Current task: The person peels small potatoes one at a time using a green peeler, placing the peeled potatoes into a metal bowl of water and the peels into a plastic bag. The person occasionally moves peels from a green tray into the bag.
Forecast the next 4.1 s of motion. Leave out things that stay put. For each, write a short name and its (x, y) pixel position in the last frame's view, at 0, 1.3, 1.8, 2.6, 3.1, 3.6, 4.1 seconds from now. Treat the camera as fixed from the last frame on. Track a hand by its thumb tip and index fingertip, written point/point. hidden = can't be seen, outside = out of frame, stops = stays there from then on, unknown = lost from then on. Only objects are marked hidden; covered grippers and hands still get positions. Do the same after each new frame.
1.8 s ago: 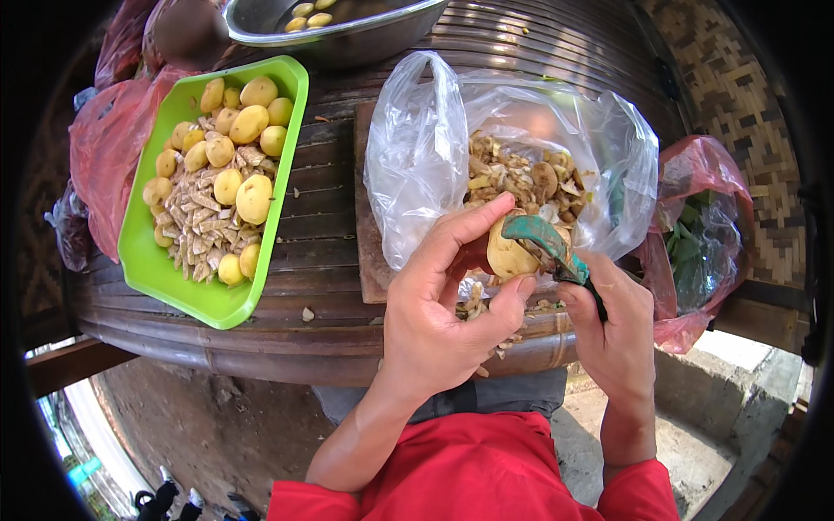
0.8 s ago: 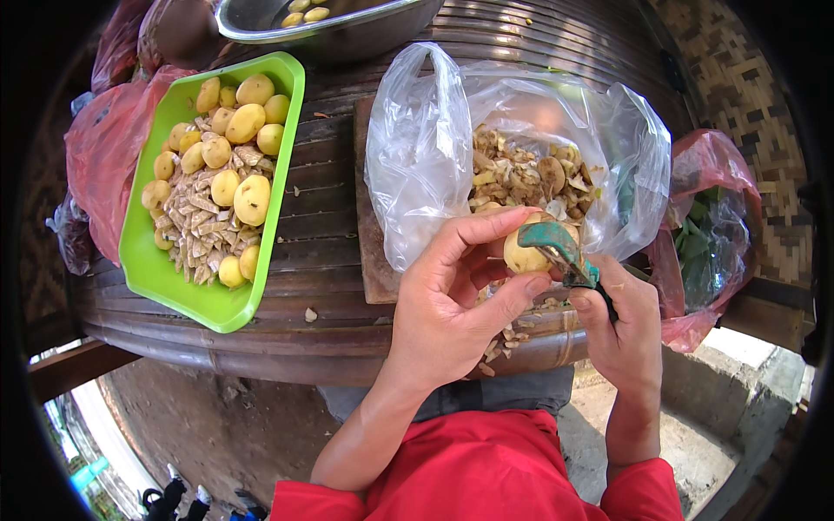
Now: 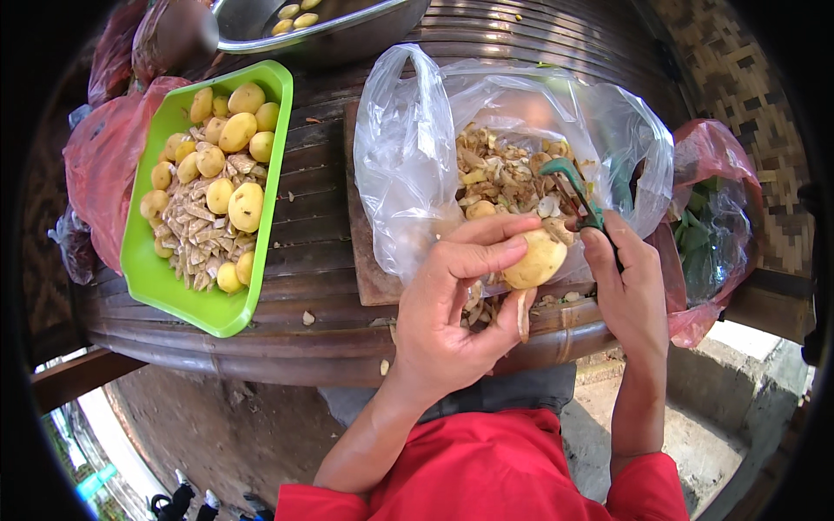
green vegetable peeler: (584, 208) (551, 255) (566, 291) (576, 250) (564, 227) (572, 213) (560, 282)
small potato: (534, 258) (502, 246) (518, 262) (531, 263) (541, 267) (530, 258) (506, 242)
left hand: (521, 295)/(516, 244) (515, 285)/(481, 210) (530, 300)/(502, 233) (533, 303)/(523, 229) (534, 306)/(534, 244) (518, 293)/(513, 234) (517, 278)/(494, 201)
right hand: (588, 235)/(581, 224) (548, 290)/(542, 250) (552, 329)/(554, 292) (566, 285)/(570, 256) (567, 263)/(572, 236) (567, 245)/(571, 225) (555, 309)/(545, 287)

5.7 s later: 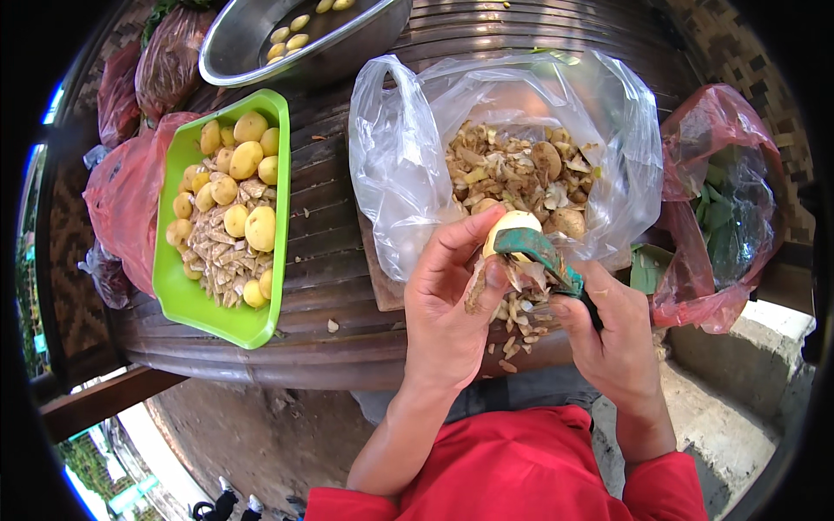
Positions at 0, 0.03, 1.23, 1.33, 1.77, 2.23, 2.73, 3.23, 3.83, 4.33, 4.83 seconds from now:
green vegetable peeler: (558, 271) (558, 269) (583, 220) (583, 220) (570, 228) (598, 225) (581, 184) (461, 231) hidden hidden hidden
small potato: (511, 234) (511, 235) (270, 151) (181, 151) hidden hidden hidden hidden hidden hidden hidden
left hand: (491, 262)/(481, 207) (494, 264)/(484, 210) (318, 192)/(250, 113) (208, 153)/(177, 116) outside outside (200, 179)/(199, 149) (196, 241)/(190, 215) (160, 86)/(162, 69) (199, 211)/(196, 183) (136, 147)/(129, 140)
right hand: (556, 301)/(562, 273) (556, 291)/(562, 264) (579, 246)/(563, 240) (573, 248)/(557, 237) (563, 262)/(548, 249) (590, 256)/(574, 241) (592, 205)/(592, 165) (274, 247)/(251, 196) (218, 114)/(219, 72) (239, 191)/(216, 174) (223, 165)/(213, 149)

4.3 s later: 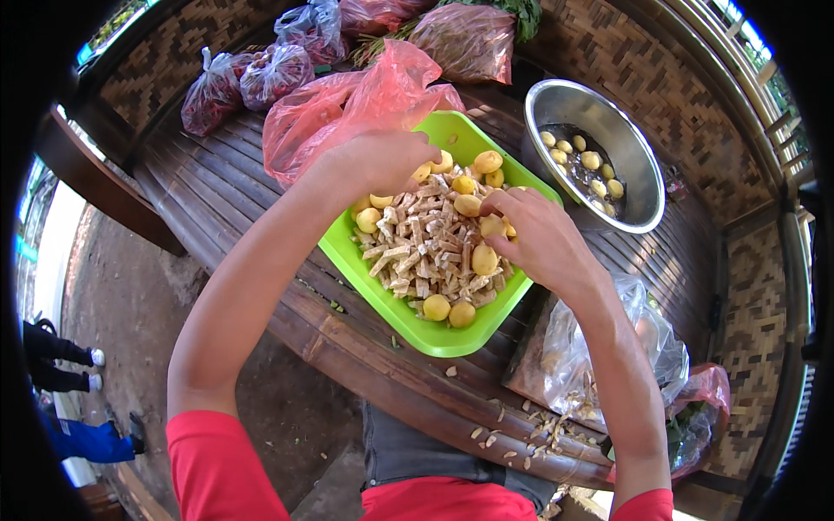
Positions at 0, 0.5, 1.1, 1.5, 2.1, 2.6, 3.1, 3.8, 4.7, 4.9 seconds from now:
peeled potato: (485, 259) (485, 259) (485, 259) (485, 259) (485, 259) (485, 259) (485, 259) (485, 259) (497, 252) (592, 155)
left hand: (416, 186)/(431, 164) (482, 105)/(471, 84) (380, 195)/(382, 176) (525, 124)/(505, 95) (566, 115)/(543, 75) (494, 214)/(495, 191) (609, 122)/(578, 87) (527, 173)/(516, 147) (468, 170)/(471, 148) (552, 144)/(540, 125)
right hand: (499, 234)/(493, 202) (523, 217)/(522, 195) (556, 154)/(569, 124) (511, 232)/(514, 195) (532, 211)/(519, 193) (580, 181)/(585, 160) (528, 243)/(517, 217) (514, 263)/(518, 235) (500, 258)/(509, 218) (575, 191)/(602, 165)

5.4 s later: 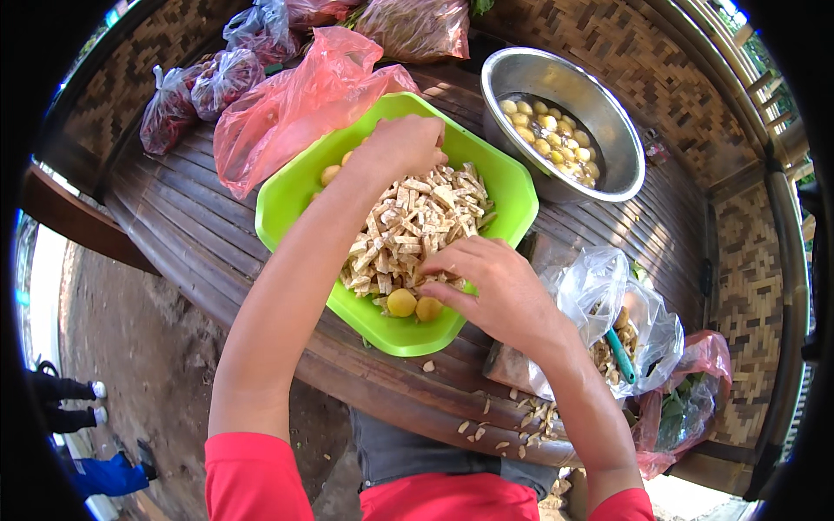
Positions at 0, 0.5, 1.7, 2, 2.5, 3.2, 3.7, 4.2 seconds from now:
left hand: (439, 157)/(431, 141) (535, 80)/(509, 64) (543, 72)/(519, 43) (361, 128)/(370, 119) (331, 180)/(334, 152) (411, 175)/(402, 168) (366, 153)/(374, 143) (313, 201)/(319, 190)
right hand: (436, 290)/(435, 268) (433, 309)/(440, 286) (386, 130)/(392, 103) (508, 103)/(518, 78) (355, 173)/(351, 152) (524, 95)/(540, 81) (561, 140)/(559, 124) (327, 229)/(327, 212)

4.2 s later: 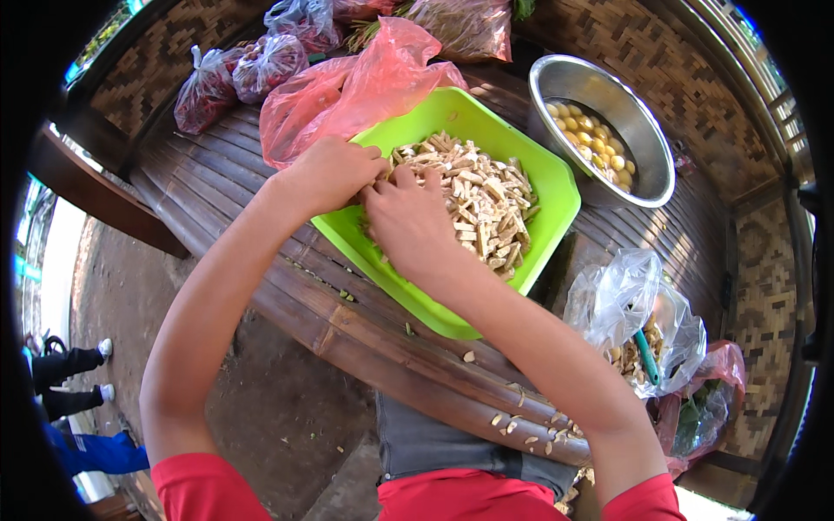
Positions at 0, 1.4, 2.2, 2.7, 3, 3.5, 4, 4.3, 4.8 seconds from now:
green vegetable peeler: (645, 354) (656, 334) (659, 356) (649, 387) (638, 385) (636, 386) (653, 379) (639, 391) (635, 389)
small potato: hidden hidden (609, 349) (641, 351) (632, 361) (629, 360) (636, 363) (633, 364) (626, 365)
left hand: (362, 186)/(368, 177) (631, 386)/(642, 379) (598, 361)/(613, 341) (639, 368)/(641, 337) (635, 376)/(633, 341) (629, 376)/(630, 342) (631, 390)/(636, 351) (627, 388)/(635, 348) (625, 385)/(627, 344)
right hand: (376, 214)/(376, 199) (651, 320)/(650, 321) (651, 376)/(657, 359) (645, 399)/(638, 384) (624, 407)/(636, 384) (624, 408)/(638, 384) (641, 398)/(652, 378) (630, 412)/(644, 387) (629, 408)/(641, 386)

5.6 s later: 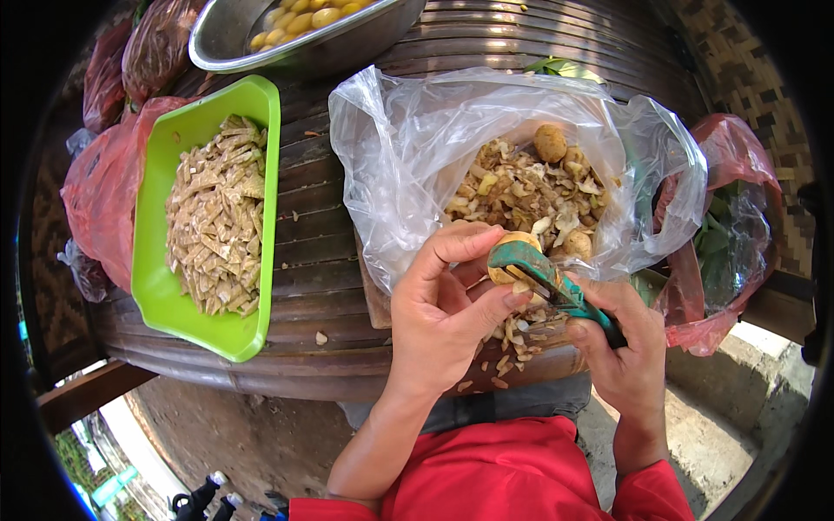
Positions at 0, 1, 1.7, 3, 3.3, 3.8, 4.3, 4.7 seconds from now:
green vegetable peeler: (563, 292) (568, 255) (561, 291) (593, 252) (588, 282) (604, 274) (576, 321) (568, 315)
small potato: (515, 258) (530, 288) (515, 256) (522, 278) (514, 265) (527, 263) (527, 294) (519, 295)
left hand: (518, 300)/(493, 234) (536, 331)/(515, 253) (520, 303)/(500, 226) (498, 306)/(507, 240) (484, 278)/(500, 231) (524, 298)/(507, 227) (524, 335)/(508, 253) (521, 338)/(505, 259)
right hand: (567, 325)/(572, 284) (578, 290)/(578, 253) (568, 324)/(573, 279) (585, 292)/(595, 254) (577, 309)/(590, 269) (594, 308)/(605, 272) (573, 355)/(582, 319) (566, 347)/(575, 309)

